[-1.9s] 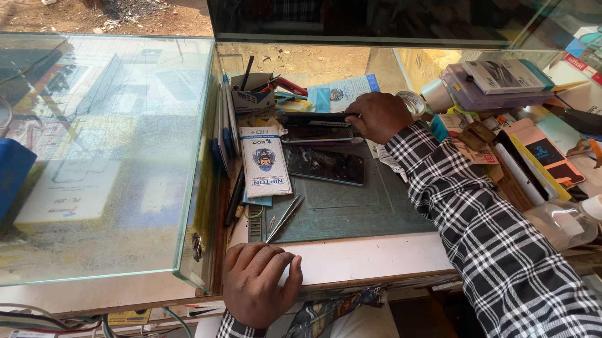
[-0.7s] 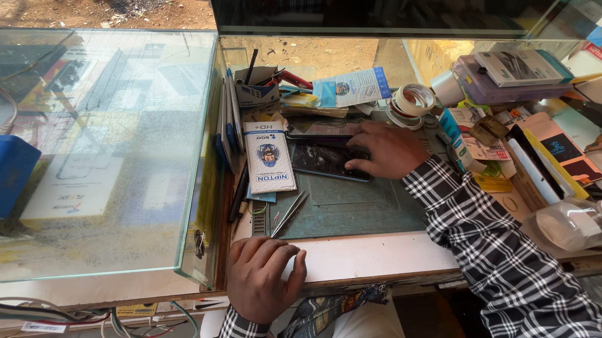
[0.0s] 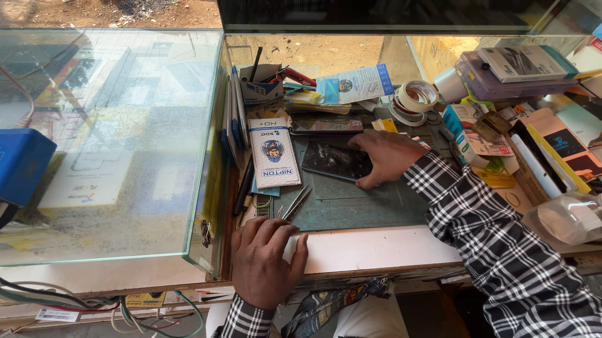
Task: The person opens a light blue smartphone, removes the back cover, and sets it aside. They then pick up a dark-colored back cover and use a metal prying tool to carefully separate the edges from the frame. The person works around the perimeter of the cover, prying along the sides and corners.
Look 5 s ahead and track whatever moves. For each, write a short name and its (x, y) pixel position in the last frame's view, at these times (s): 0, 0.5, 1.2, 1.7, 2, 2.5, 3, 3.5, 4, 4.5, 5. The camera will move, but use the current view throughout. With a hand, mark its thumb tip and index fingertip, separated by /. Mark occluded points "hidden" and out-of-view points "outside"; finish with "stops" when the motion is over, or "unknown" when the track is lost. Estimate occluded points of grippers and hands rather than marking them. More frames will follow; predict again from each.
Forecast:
light blue smartphone: (339, 161) (355, 179) (358, 182) (364, 190) (364, 196) stops
left hand: (302, 238)/(294, 230) (302, 238)/(292, 230) (297, 234)/(285, 217) (296, 235)/(285, 220) (296, 236)/(285, 221) (295, 235)/(284, 219) (292, 236)/(282, 219) (294, 236)/(283, 219) stops
right hand: (360, 184)/(355, 144) (376, 211)/(371, 161) (378, 189)/(369, 164) (391, 206)/(381, 191) (386, 219)/(380, 201) (383, 217)/(379, 198) (391, 224)/(383, 178) (393, 223)/(388, 182) (392, 222)/(386, 181) (392, 221)/(389, 182) (394, 222)/(394, 182)

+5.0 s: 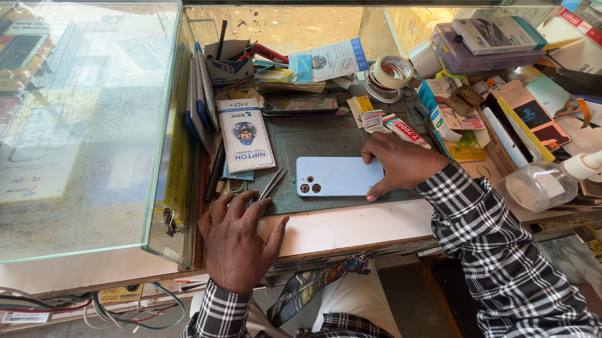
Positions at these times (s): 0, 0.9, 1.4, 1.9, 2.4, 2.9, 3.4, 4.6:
light blue smartphone: (340, 177) (338, 176) (339, 176) (333, 163) (338, 174) (334, 180) (336, 187) (334, 182)
phone back cover, light blue outside and dark inside: (340, 177) (338, 176) (339, 176) (332, 162) (337, 173) (334, 178) (330, 163) (319, 143)
left hand: (283, 221)/(265, 201) (280, 220)/(263, 202) (304, 211)/(280, 168) (326, 197)/(303, 149) (315, 203)/(308, 161) (318, 205)/(313, 162) (319, 197)/(304, 129) (291, 159)/(283, 143)
right hand: (373, 201)/(373, 161) (369, 200)/(365, 158) (371, 197)/(367, 154) (360, 182)/(344, 134) (355, 190)/(330, 151) (351, 196)/(330, 162) (347, 165)/(351, 161) (331, 130)/(329, 116)

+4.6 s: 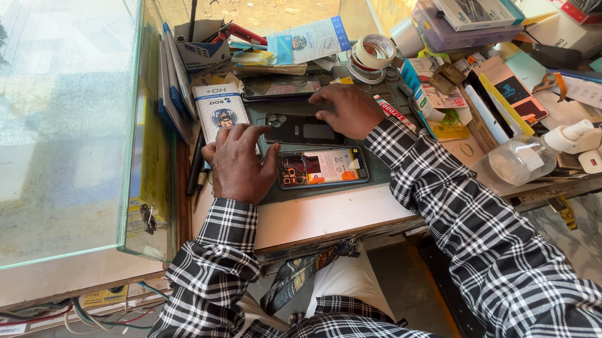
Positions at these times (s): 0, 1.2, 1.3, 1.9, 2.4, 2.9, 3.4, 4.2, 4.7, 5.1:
phone back cover, light blue outside and dark inside: (304, 129) (321, 130) stops
metal tweezers: (259, 170) (259, 170) (258, 171) (238, 153) (226, 144) (286, 184) (351, 215) (405, 187) stops
left hand: (276, 147)/(267, 130) (252, 177)/(240, 165) (255, 187)/(240, 176) (239, 160)/(232, 150) (225, 161)/(218, 129) (285, 180)/(273, 140) (349, 208)/(326, 160) (321, 183)/(313, 167) (316, 174)/(310, 121) (310, 148)/(306, 116)
right hand: (315, 115)/(313, 101) (360, 201)/(369, 205) (359, 201)/(368, 204) (362, 200)/(370, 201) (363, 201)/(371, 203) (365, 203)/(373, 204) (346, 235)/(355, 217) (402, 194)/(416, 191) (405, 194)/(411, 187) (409, 192)/(403, 182)

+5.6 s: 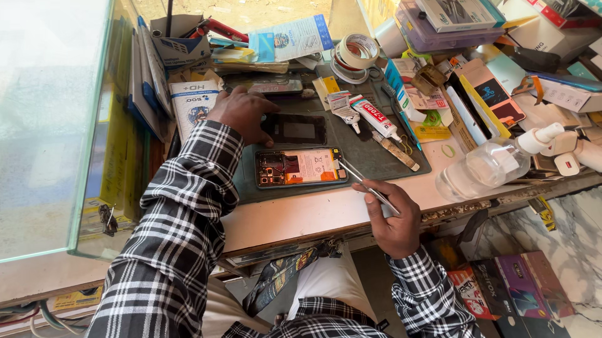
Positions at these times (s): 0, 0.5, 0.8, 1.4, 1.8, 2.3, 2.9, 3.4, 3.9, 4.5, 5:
light blue smartphone: (301, 167) (301, 167) (301, 167) (301, 167) (301, 167) (301, 167) (297, 165) (357, 152) stops
phone back cover, light blue outside and dark inside: (292, 129) (283, 127) (278, 124) (282, 226) (279, 266) (279, 258) (280, 253) (267, 257) (264, 255) (255, 256) (243, 251)
metal tweezers: (369, 186) (364, 195) (361, 203) (352, 189) (349, 177) (343, 152) (316, 158) (370, 147) (361, 133) (363, 145) (363, 145)
white Nipton screen protector packet: (195, 105) (195, 105) (195, 105) (195, 105) (195, 105) (195, 105) (195, 105) (195, 105) (195, 105) (198, 122) (160, 68)
left hand: (270, 150)/(276, 110) (274, 131)/(271, 109) (265, 107)/(259, 107) (257, 210)/(255, 210) (273, 236)/(269, 233) (274, 232)/(270, 231) (271, 233)/(265, 230) (277, 235)/(273, 231) (279, 236)/(275, 232) (277, 229)/(275, 225) (280, 227)/(280, 222)
right hand: (368, 195)/(366, 182) (363, 203)/(360, 187) (360, 205)/(357, 193) (350, 187)/(347, 177) (352, 172)/(347, 169) (353, 155)/(345, 148) (319, 185)/(306, 138) (379, 175)/(365, 133) (378, 136)/(370, 126) (220, 142)/(235, 103) (158, 48)/(152, 6)

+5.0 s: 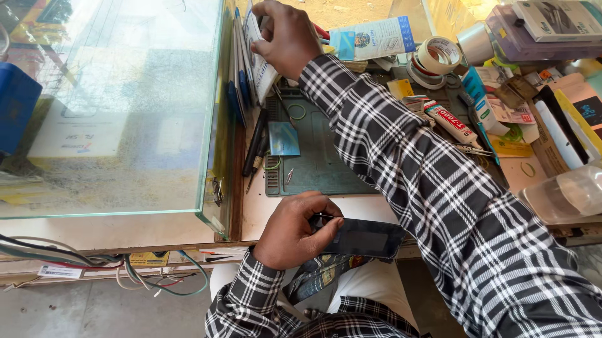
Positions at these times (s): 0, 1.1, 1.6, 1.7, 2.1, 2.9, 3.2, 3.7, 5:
phone back cover, light blue outside and dark inside: (357, 237) (366, 231) (371, 228) (373, 227) (367, 233) (357, 238) (357, 238) (363, 264) (362, 273)
white Nipton screen protector packet: (259, 58) (246, 65) stops
crumpled whitish cloth: hidden hidden hidden hidden (318, 39) (337, 131) (340, 116) (341, 200) (318, 181)
left hand: (338, 223)/(337, 218) (345, 218)/(343, 212) (351, 213)/(349, 208) (352, 212)/(350, 207) (345, 219)/(342, 213) (335, 224)/(332, 220) (336, 226)/(333, 220) (341, 253)/(341, 245) (342, 259)/(342, 249)
right hand: (243, 40)/(245, 0) (248, 18)/(253, 15) unknown

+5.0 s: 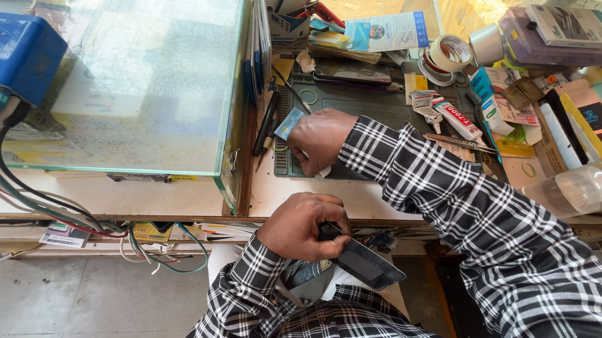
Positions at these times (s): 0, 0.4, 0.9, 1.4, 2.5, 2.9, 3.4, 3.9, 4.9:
phone back cover, light blue outside and dark inside: (361, 259) (362, 258) (358, 257) (362, 253) (360, 260) (353, 269) (339, 304) outside (362, 332)
crumpled whitish cloth: (322, 170) (323, 167) (321, 174) (317, 162) (322, 117) (369, 181) (456, 192) (270, 192) (255, 262)
left hand: (342, 245)/(342, 236) (343, 245)/(343, 235) (340, 243)/(339, 232) (341, 239)/(339, 229) (340, 245)/(339, 235) (333, 253)/(331, 243) (323, 289)/(319, 280) (328, 327)/(323, 314) (339, 321)/(336, 311)
right hand: (315, 165)/(312, 159) (314, 170)/(316, 164) (314, 173)/(312, 166) (309, 167)/(310, 160) (307, 104)/(312, 109) (376, 182)/(370, 170) (461, 202)/(460, 190) (291, 190)/(273, 180) (275, 248)/(265, 247)

